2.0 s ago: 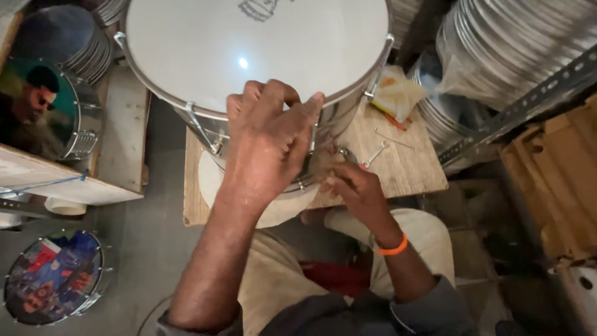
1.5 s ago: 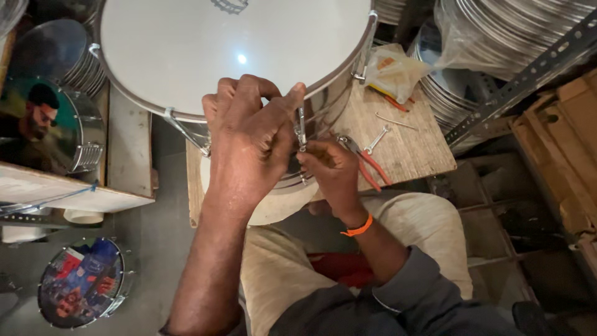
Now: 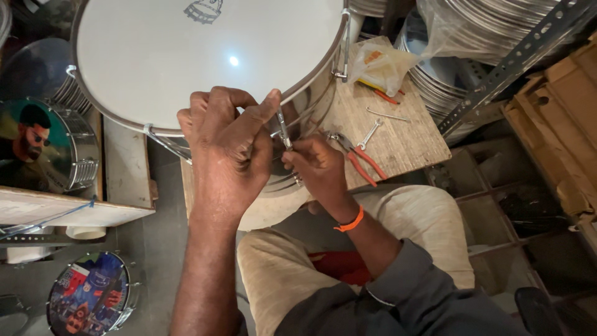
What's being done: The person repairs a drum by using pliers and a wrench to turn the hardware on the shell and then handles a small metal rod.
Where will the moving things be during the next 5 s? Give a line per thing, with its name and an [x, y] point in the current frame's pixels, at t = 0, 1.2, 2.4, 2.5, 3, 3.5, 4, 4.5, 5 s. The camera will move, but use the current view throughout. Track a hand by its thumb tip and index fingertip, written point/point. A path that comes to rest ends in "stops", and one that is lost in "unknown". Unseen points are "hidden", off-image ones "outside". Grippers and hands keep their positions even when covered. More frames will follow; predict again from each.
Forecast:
chrome tension rod with nut: [284, 130] [280, 132] [278, 137] [276, 134] [278, 136] [279, 137] [275, 140] [273, 136] [271, 135]
right hand: [287, 155]/[292, 148] [285, 155]/[298, 147] [292, 158]/[354, 73] [285, 162]/[340, 75] [292, 149]/[356, 60] [296, 156]/[337, 104] [289, 168]/[299, 153] [285, 160]/[302, 142] [281, 154]/[297, 140]

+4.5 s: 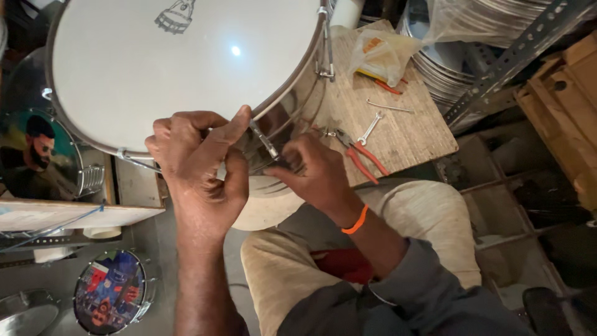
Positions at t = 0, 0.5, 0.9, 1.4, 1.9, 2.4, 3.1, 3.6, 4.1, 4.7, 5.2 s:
red-handled pliers: [358, 153] [358, 153] [358, 153] [358, 153] [358, 153] [358, 153] [358, 153] [352, 165] [373, 163] hidden hidden
chrome tension rod with nut: [264, 141] [261, 140] [263, 143] [264, 142] [263, 142] [269, 145] [321, 138] [321, 138] [321, 138] hidden hidden
left hand: [229, 153]/[249, 118] [229, 154]/[250, 115] [229, 159]/[248, 119] [227, 161]/[247, 122] [226, 167]/[245, 125] [232, 164]/[246, 125] [248, 212]/[235, 197] [185, 197]/[175, 203] [197, 206]/[176, 194] [202, 203]/[185, 204] [196, 208]/[187, 210]
right hand: [272, 170]/[289, 151] [268, 165]/[284, 149] [269, 163]/[285, 154] [267, 164]/[282, 157] [265, 171]/[282, 162] [267, 178]/[283, 164] [348, 155]/[346, 145] [362, 182]/[359, 163] [387, 147]/[380, 137] [140, 211]/[70, 189] [146, 204]/[87, 191]

